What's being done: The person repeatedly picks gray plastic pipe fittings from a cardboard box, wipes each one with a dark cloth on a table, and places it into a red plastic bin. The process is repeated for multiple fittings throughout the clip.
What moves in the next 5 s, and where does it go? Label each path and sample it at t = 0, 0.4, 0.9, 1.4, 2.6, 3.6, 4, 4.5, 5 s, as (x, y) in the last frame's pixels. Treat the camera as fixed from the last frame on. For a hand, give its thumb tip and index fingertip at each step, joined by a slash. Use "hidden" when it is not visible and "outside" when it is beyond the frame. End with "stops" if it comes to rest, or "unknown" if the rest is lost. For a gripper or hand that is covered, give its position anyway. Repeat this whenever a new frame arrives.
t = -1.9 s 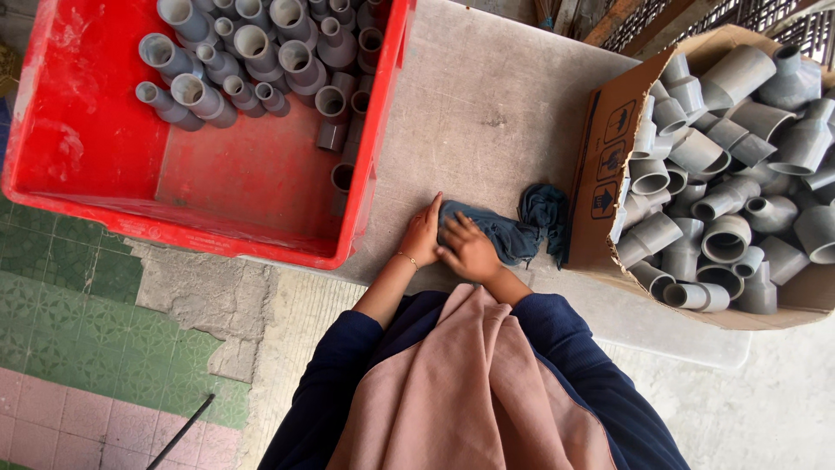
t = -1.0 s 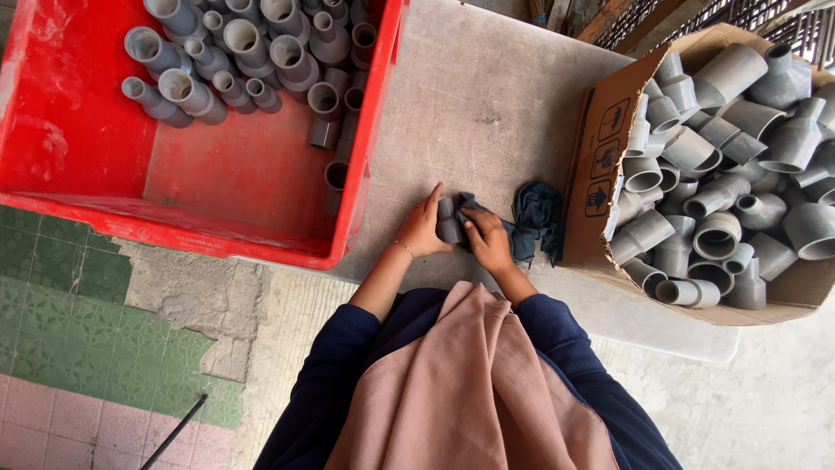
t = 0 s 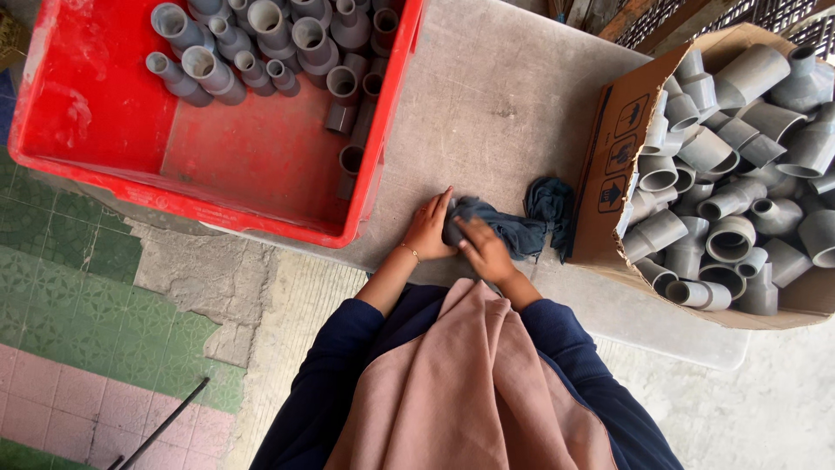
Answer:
small gray pipe reducer: (451, 222) (455, 221) (459, 220) (454, 223) (463, 225) (469, 226) (467, 228) stops
dark blue cloth: (522, 226) (526, 224) (531, 223) (528, 228) (540, 230) stops
right hand: (455, 244)/(449, 219) (439, 243)/(434, 225) (463, 205)/(453, 196) (456, 240)/(449, 222) (466, 234)/(467, 205) (463, 235)/(463, 201) (468, 235)/(470, 206) (452, 258)/(449, 222) (464, 255)/(463, 220)

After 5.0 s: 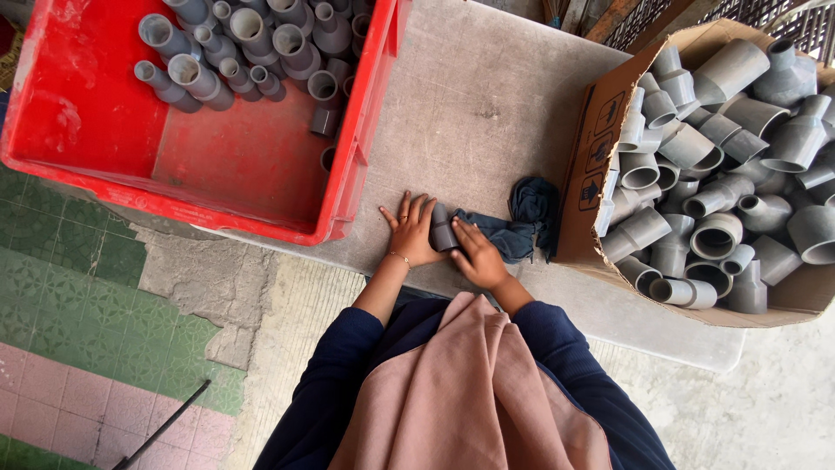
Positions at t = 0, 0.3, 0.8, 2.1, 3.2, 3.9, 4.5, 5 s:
small gray pipe reducer: (442, 228) (442, 230) (436, 227) (260, 91) (273, 89) (274, 89) (284, 92) (284, 92)
left hand: (448, 261)/(440, 198) (451, 262)/(445, 201) (450, 254)/(438, 197) (272, 182)/(260, 95) (246, 146)/(249, 108) (238, 135)/(239, 113) (191, 88)/(228, 80) (429, 164)/(440, 106)
right hand: (444, 254)/(443, 219) (445, 249)/(441, 220) (429, 257)/(421, 233) (270, 112)/(261, 82) (257, 100)/(283, 87) (257, 101)/(289, 92) (233, 124)/(269, 118) (496, 141)/(518, 95)

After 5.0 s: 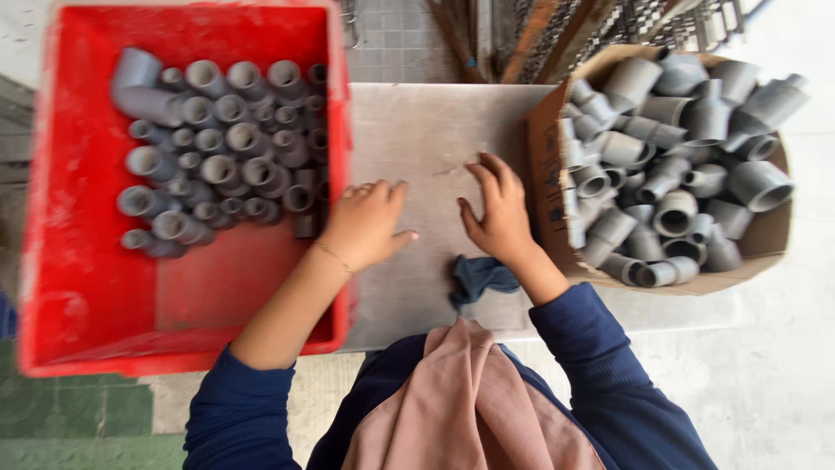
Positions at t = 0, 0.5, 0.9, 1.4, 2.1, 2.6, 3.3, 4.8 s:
dark blue cloth: (483, 277) (483, 277) (483, 277) (483, 277) (511, 257) (504, 250) (504, 274) (508, 256)
bottle-shaped gray pipe reducer: (707, 115) (707, 115) (705, 124) (660, 178) (422, 288) stops
left hand: (411, 242)/(405, 192) (648, 200)/(687, 120) (698, 162)/(740, 61) (642, 213)/(689, 130) (433, 322)/(410, 252) (435, 324)/(409, 250) (434, 324)/(404, 252) (432, 324)/(404, 256)
right hand: (462, 208)/(468, 170) (684, 202)/(726, 131) (701, 172)/(720, 72) (662, 222)/(679, 139) (450, 318)/(441, 271) (481, 286)/(461, 266) (528, 323)/(526, 318) (522, 295)/(540, 283)

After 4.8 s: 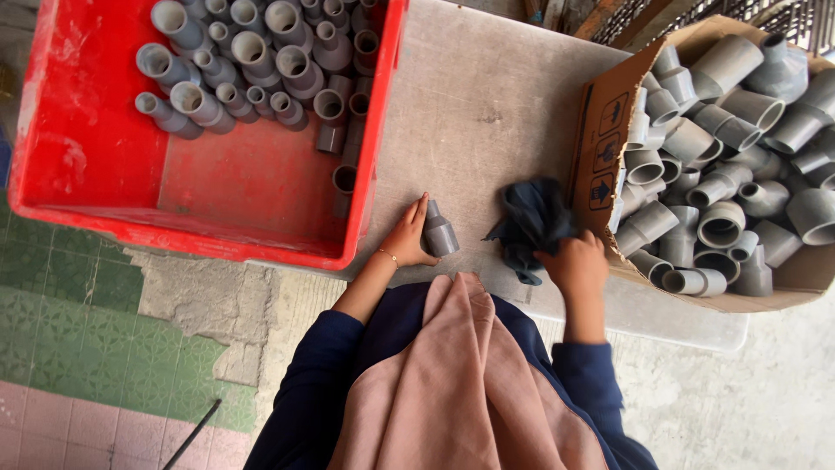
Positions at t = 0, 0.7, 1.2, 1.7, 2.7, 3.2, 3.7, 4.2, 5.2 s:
dark blue cloth: (532, 225) (511, 234) (514, 224) (514, 225) (509, 226) (510, 220) (506, 226) (490, 231) (512, 224)
bottle-shaped gray pipe reducer: (438, 230) (437, 233) (435, 235) (435, 240) (436, 240) (435, 239) (425, 244) (424, 244) (438, 241)
right hand: (539, 265)/(561, 257) (450, 235)/(443, 207) (466, 240)/(470, 208) (433, 230)/(426, 215) (431, 223)/(424, 214) (436, 219)/(425, 207) (427, 238)/(419, 226) (427, 235)/(412, 222) (439, 219)/(432, 211)

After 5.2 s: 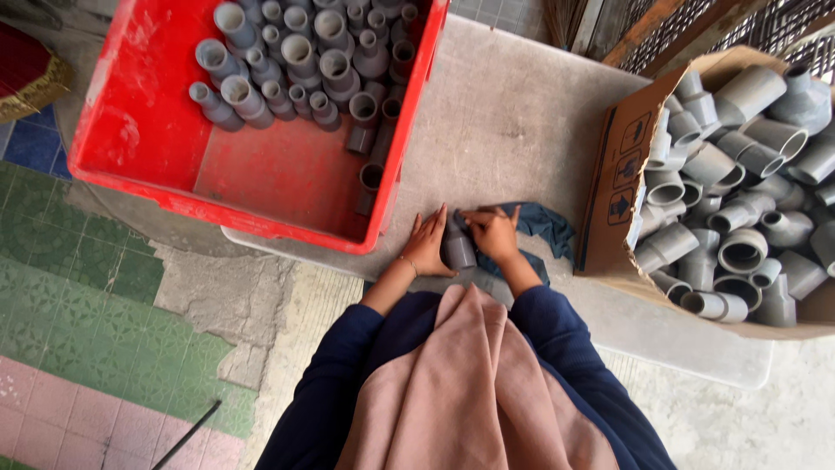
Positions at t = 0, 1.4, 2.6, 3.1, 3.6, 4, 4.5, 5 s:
left hand: (462, 283)/(451, 199) (468, 271)/(448, 188) (472, 266)/(462, 184) (468, 279)/(466, 196) (468, 272)/(470, 194) (468, 265)/(464, 188) (462, 266)/(462, 189) (461, 267)/(457, 187)
right hand: (459, 221)/(453, 213) (461, 240)/(461, 232) (452, 238)/(453, 219) (470, 226)/(458, 211) (475, 243)/(466, 223) (474, 240)/(467, 220) (473, 237)/(467, 217) (456, 244)/(447, 225)

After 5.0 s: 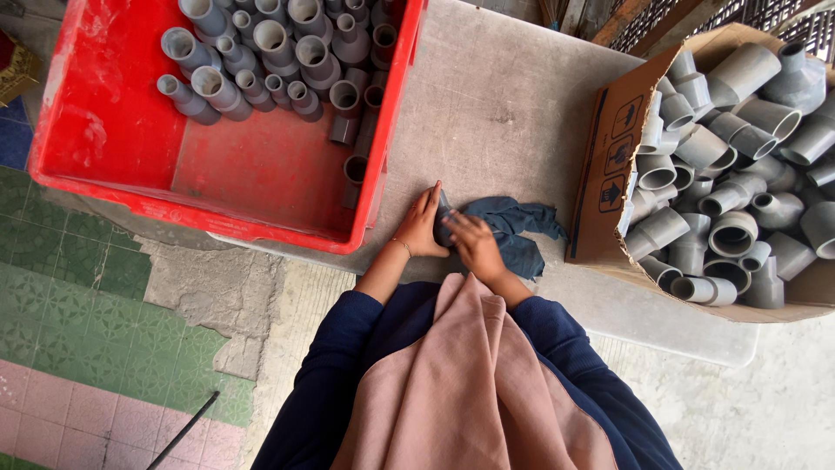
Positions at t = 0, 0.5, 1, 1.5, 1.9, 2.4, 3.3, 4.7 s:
dark blue cloth: (511, 228) (507, 225) (516, 224) (511, 223) (502, 230) (506, 229) (517, 228) (461, 247)
bottle-shaped gray pipe reducer: (444, 221) (437, 222) (446, 230) (448, 233) (438, 223) (438, 227) (440, 232) (466, 185)
left hand: (451, 258)/(446, 176) (453, 260)/(434, 178) (451, 263)/(440, 180) (454, 267)/(448, 181) (452, 261)/(443, 176) (451, 262)/(444, 178) (449, 270)/(435, 184) (457, 255)/(436, 190)
right hand: (446, 235)/(436, 216) (432, 224)/(423, 211) (448, 213)/(436, 206) (449, 222)/(437, 214) (435, 240)/(424, 226) (451, 238)/(442, 217) (443, 220)/(435, 212) (447, 226)/(467, 162)

